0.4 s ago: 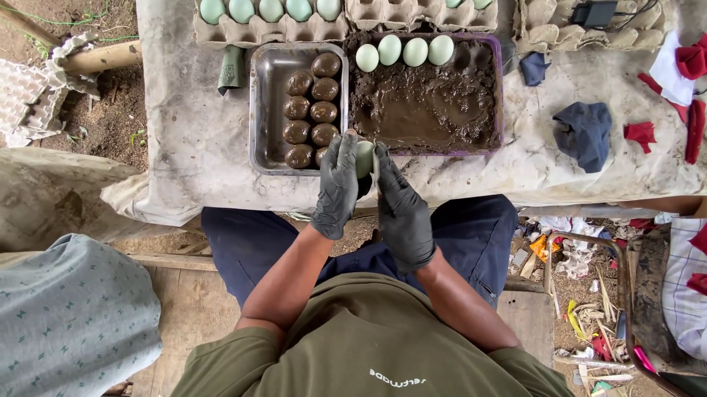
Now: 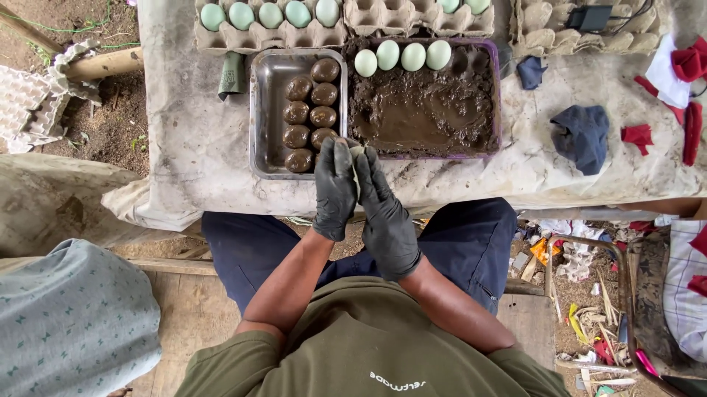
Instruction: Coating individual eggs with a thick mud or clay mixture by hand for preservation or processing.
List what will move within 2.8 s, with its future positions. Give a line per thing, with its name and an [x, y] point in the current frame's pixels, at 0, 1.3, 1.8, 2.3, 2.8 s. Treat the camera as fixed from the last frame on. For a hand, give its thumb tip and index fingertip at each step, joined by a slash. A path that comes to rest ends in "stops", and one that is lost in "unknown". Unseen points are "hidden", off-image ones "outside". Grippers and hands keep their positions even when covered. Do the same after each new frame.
gray-green sandpaper piece: [357, 172] [360, 177] [367, 163] [355, 190] [401, 177]
left hand: [344, 142]/[342, 136] [349, 142]/[366, 138] [350, 138]/[359, 116] [338, 131]/[352, 135] [332, 128]/[348, 144]
right hand: [378, 198]/[355, 156] [380, 205]/[353, 159] [384, 195]/[365, 143] [376, 212]/[356, 165] [398, 189]/[402, 171]

